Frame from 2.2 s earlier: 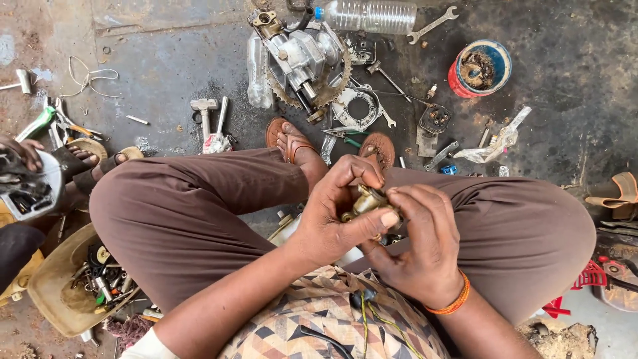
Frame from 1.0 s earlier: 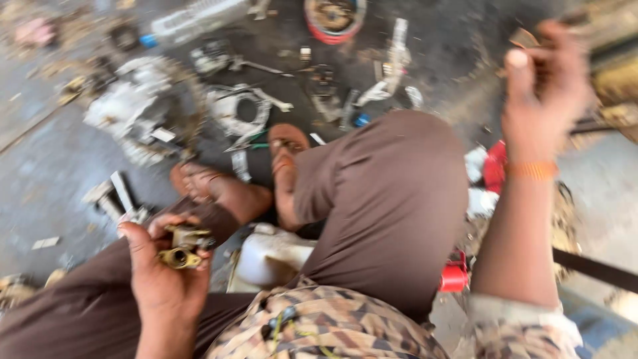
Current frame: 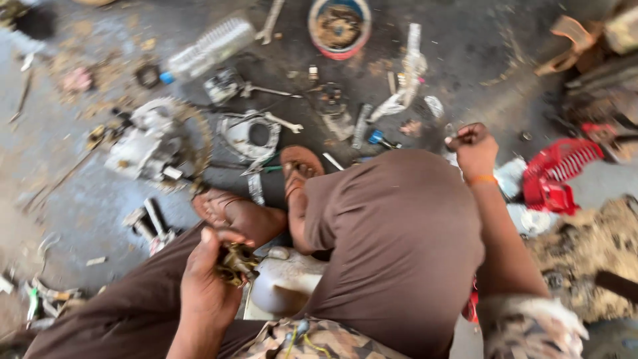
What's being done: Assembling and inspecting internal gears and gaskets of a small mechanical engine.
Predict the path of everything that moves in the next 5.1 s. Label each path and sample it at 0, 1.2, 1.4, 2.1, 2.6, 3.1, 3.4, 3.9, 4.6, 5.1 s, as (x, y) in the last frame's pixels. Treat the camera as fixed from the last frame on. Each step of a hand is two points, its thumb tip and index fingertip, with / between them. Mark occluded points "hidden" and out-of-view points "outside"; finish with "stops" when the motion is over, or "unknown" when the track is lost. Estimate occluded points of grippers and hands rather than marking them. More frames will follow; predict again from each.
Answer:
brass pump valve housing: (237, 262) (256, 213) (253, 221) (243, 256) (248, 248) (253, 239) (250, 247) (244, 258) (245, 255) (193, 254)
oval silver flange gasket: hidden (256, 177) (254, 184) hidden hidden (238, 219) (204, 207) (227, 219) (228, 211) hidden
left hand: (210, 235)/(236, 236) (248, 185)/(253, 187) (246, 198)/(252, 194) (233, 227)/(237, 230) (247, 251)/(248, 243) (233, 235)/(241, 228) (208, 232)/(218, 223) (230, 230)/(232, 238) (231, 225)/(233, 229) (156, 242)/(183, 229)
right hand: (446, 138)/(458, 132) (474, 170)/(482, 160) (449, 140)/(452, 127) (298, 129)/(283, 119) (248, 244)/(237, 236) (256, 190)/(259, 191) (237, 206)/(236, 206) (226, 147)/(235, 160) (225, 177)/(218, 160) (213, 248)/(197, 244)

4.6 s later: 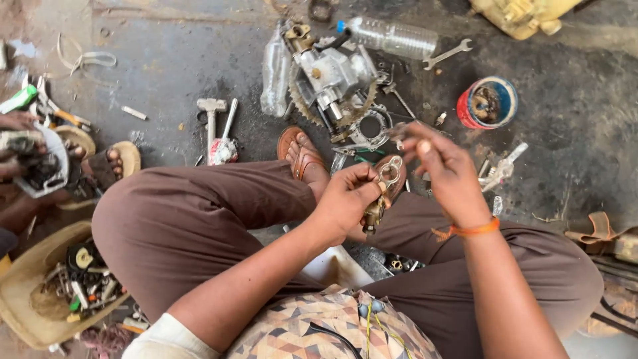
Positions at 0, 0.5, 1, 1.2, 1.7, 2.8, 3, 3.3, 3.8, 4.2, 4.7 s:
brass pump valve housing: (374, 212) (358, 184) (353, 184) (353, 181) (369, 178) (347, 138) (342, 134) (341, 132) (345, 134) (342, 130) (340, 127)
left hand: (382, 183)/(382, 187) (340, 153)/(362, 159) (323, 151)/(352, 161) (316, 150)/(350, 157) (341, 155)/(366, 155) (347, 159)/(335, 130) (342, 153)/(326, 129) (339, 150)/(324, 125) (338, 155)/(325, 123) (338, 150)/(321, 121) (335, 147)/(319, 120)
right hand: (416, 147)/(413, 130) (380, 191)/(373, 179) (374, 192)/(370, 175) (352, 211)/(368, 166) (366, 202)/(396, 159) (356, 146)/(362, 112) (352, 149)/(355, 110) (346, 146)/(348, 112) (348, 147)/(341, 132) (347, 141)/(339, 128) (341, 137)/(338, 122)

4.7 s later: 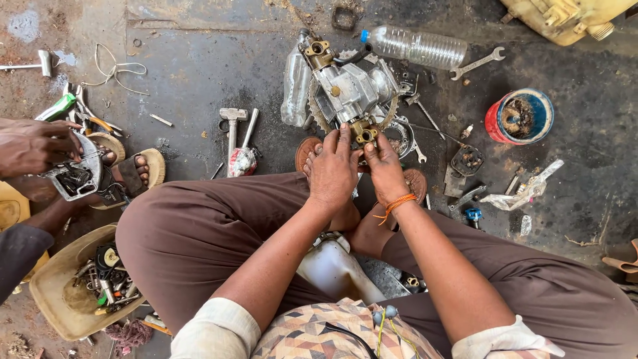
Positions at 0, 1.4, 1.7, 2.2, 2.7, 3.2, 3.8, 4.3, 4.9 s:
brass pump valve housing: (365, 134) (360, 140) (366, 136) (379, 150) stops
left hand: (359, 154)/(343, 125) (351, 126)/(349, 137) (347, 120)/(349, 131) (379, 155)/(371, 142) (412, 208)/(418, 178) (353, 215)/(325, 203) (350, 205)/(336, 196) (348, 194)/(320, 193) (338, 201)/(322, 195)
right hand: (366, 144)/(364, 127) (367, 117)/(363, 123) (390, 131)/(387, 130) (398, 184)/(381, 169) outside (506, 220)/(513, 211) (506, 216)/(518, 207) (504, 214)/(511, 205) (500, 218)/(509, 207)

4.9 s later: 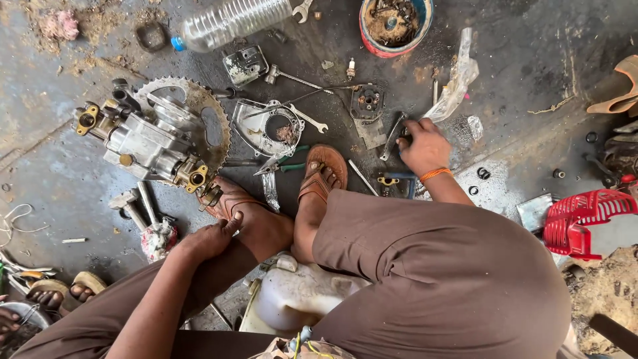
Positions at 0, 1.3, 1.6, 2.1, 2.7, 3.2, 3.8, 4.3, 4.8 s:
small round metal bushing: hidden (186, 326) (191, 299) (214, 265) (213, 261) (214, 255) (225, 243) (176, 241) (209, 245)
small dark valve seal: hidden (188, 322) (190, 297) (214, 264) (215, 260) (215, 253) (226, 240) (237, 224) (225, 243)
left hand: (237, 219)/(229, 218) (206, 325)/(202, 295) (201, 303)/(192, 288) (225, 270)/(226, 253) (212, 270)/(204, 247) (216, 261)/(226, 236) (220, 254)/(234, 227) (170, 243)/(182, 226) (204, 244)/(206, 237)
right hand: (403, 139)/(405, 124) (200, 349)/(153, 349) (203, 308)/(184, 304) (221, 279)/(204, 274) (227, 257)/(218, 257) (221, 261)/(215, 259) (236, 244)/(232, 242) (245, 231)/(243, 221) (209, 277)/(192, 267)

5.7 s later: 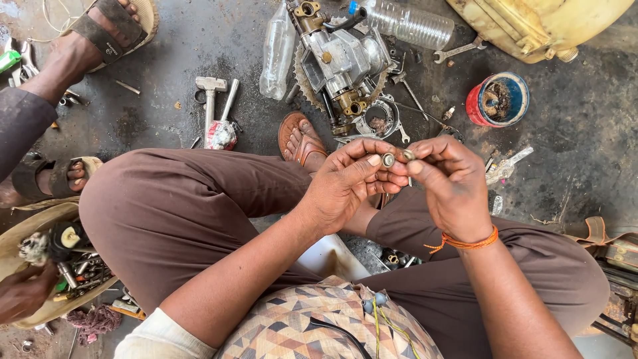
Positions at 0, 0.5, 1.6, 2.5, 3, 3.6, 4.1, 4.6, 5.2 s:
small round metal bushing: (389, 160) (381, 160) hidden (360, 186) (361, 174) (363, 160) hidden hidden hidden
small dark valve seal: (408, 155) hidden hidden (387, 163) (388, 169) (411, 163) (388, 172) (387, 171) (393, 172)
left hand: (375, 156)/(391, 150) (367, 156)/(379, 150) (374, 160)/(375, 164) (373, 159)/(382, 157) (377, 168)/(377, 162) (365, 162)/(377, 147) (383, 178)/(389, 161) (385, 181)/(380, 161) (386, 173)/(392, 169)
right hand: (412, 167)/(416, 157) (375, 195)/(376, 185) (388, 170)/(386, 158) (395, 168)/(397, 159) (401, 173)/(401, 167) (426, 165)/(428, 158) (399, 176)/(397, 172) (398, 176)/(395, 172) (399, 174)/(403, 164)

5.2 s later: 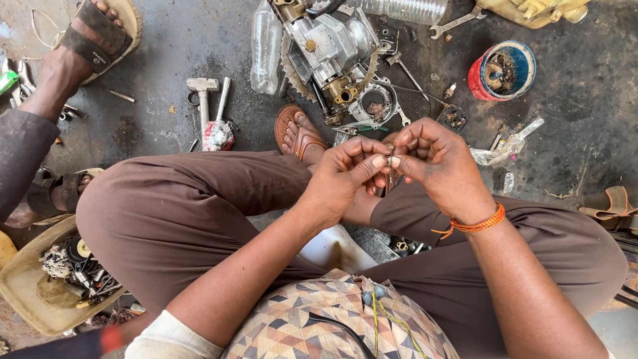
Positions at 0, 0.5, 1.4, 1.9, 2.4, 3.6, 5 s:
small dark valve seal: (389, 158) (388, 149) hidden hidden hidden (369, 148) hidden
left hand: (381, 159)/(388, 153) (374, 154)/(383, 148) (370, 149)/(374, 152) (371, 151)/(374, 156) (386, 157)/(388, 157) (360, 146)/(366, 139) (377, 165)/(381, 170)
right hand: (395, 158)/(398, 148) (399, 150)/(394, 141) (386, 166)/(386, 154) (387, 172)/(385, 156) (402, 166)/(402, 155) (369, 179)/(373, 168) (386, 178)/(387, 161)

